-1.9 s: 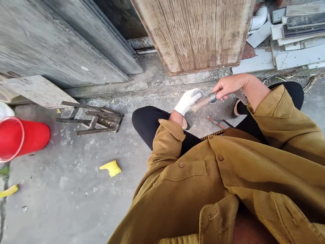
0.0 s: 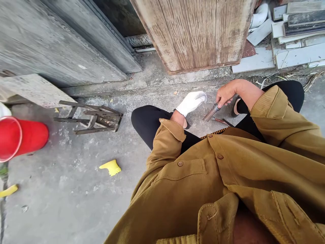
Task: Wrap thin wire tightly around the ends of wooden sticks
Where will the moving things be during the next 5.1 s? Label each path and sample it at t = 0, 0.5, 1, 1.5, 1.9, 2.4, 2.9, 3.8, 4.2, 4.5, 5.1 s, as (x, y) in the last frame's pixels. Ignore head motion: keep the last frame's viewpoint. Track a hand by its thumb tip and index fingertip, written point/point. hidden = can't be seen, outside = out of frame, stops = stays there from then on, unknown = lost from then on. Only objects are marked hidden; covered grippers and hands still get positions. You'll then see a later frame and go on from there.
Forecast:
thick bent wooden stick with wire coil: (220, 103) (219, 67) (219, 103) (219, 66) (219, 103) (217, 67) (219, 105) (218, 97) (209, 29) (205, 52) (212, 58)
right hand: (218, 110)/(224, 107) (214, 69)/(219, 73) (217, 109)/(223, 105) (212, 69)/(217, 74) (216, 111)/(223, 106) (212, 70)/(218, 74) (220, 109)/(224, 107) (218, 102)/(221, 100) (202, 39)/(209, 42) (198, 56)/(204, 60) (201, 62)/(208, 67)

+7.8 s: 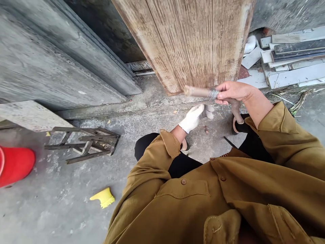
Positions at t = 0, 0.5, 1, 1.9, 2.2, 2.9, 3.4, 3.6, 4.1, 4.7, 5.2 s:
thick bent wooden stick with wire coil: (219, 96) (216, 89) (218, 85) (220, 104) (219, 92) (219, 109) (220, 86) (227, 78) (207, 94) (209, 87) (207, 87)
thin reddish stick with wire coil: (206, 129) (206, 129) (206, 129) (206, 129) (206, 129) (206, 129) (205, 109) (206, 107) (202, 111) (200, 111) (197, 116)
left hand: (206, 103)/(210, 109) (204, 103)/(206, 102) (209, 104)/(209, 108) (206, 103)/(206, 109) (212, 110)/(214, 115) (207, 109)/(207, 111) (208, 112)/(205, 95) (209, 111)/(208, 105) (203, 111)/(210, 103) (200, 110)/(205, 104) (202, 114)/(205, 107)
right hand: (216, 105)/(220, 105) (207, 87)/(214, 93) (207, 86)/(213, 90) (217, 112)/(212, 109) (211, 99)/(209, 98) (219, 116)/(210, 114) (221, 87)/(209, 87) (234, 73)/(217, 73) (201, 96)/(201, 93) (202, 86)/(202, 86) (202, 83)/(199, 84)

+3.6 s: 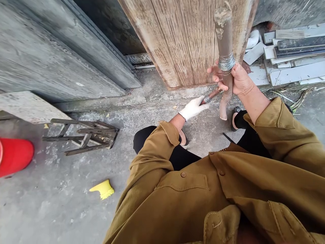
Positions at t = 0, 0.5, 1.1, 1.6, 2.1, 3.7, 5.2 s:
thick bent wooden stick with wire coil: (227, 70) (207, 88) (208, 81) (206, 80) (221, 74) (220, 68) (229, 65)
thin reddish stick with wire coil: (205, 101) (201, 106) (198, 106) (195, 110) (197, 102) hidden (194, 98)
left hand: (208, 106)/(207, 100) (202, 106)/(209, 98) (199, 105)/(204, 99) (201, 109)/(204, 102) (201, 102)/(201, 96) unknown
right hand: (234, 64)/(217, 66) (200, 89)/(200, 87) (202, 79)/(201, 80) (202, 76)/(198, 77) (217, 70)/(217, 73) (216, 70)/(219, 66) (218, 70)/(223, 62)

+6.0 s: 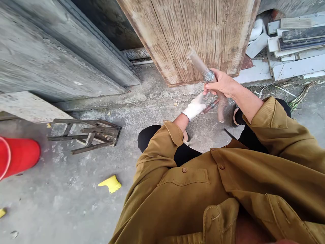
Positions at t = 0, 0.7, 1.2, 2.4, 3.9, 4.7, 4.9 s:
thick bent wooden stick with wire coil: (213, 81) (220, 77) (220, 106) (225, 73) (215, 94) (225, 77) (224, 81)
thin reddish stick with wire coil: (210, 107) hidden hidden (207, 118) (196, 122) (206, 123) (210, 124)
left hand: (209, 104)/(210, 93) (202, 99)/(204, 101) (207, 108)/(207, 111) (212, 111)/(204, 96) (183, 100)/(194, 99) unknown
right hand: (201, 88)/(203, 79) (213, 74)/(219, 80) (217, 114)/(219, 109) (224, 64)/(217, 70) (208, 82)/(210, 91) (222, 71)/(219, 76) (220, 77)/(215, 78)

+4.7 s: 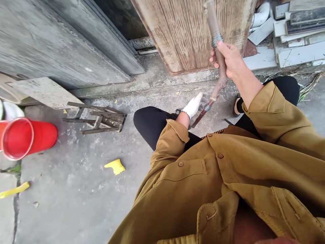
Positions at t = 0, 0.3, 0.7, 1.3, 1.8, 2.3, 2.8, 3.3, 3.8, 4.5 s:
thick bent wooden stick with wire coil: (219, 51) (218, 56) (209, 62) (210, 90) (206, 101) (214, 64) (211, 99) (220, 76) (211, 92) (217, 94)
thin reddish stick with wire coil: (197, 96) (200, 96) (207, 97) stops
right hand: (214, 40)/(214, 51) (213, 49)/(211, 56) (200, 57)/(204, 63) (205, 100)/(214, 98) (202, 108)/(208, 108) (207, 69)/(211, 68) (212, 103)/(213, 102) (216, 82)/(219, 79) (211, 97)/(211, 97) (217, 99)/(220, 97)

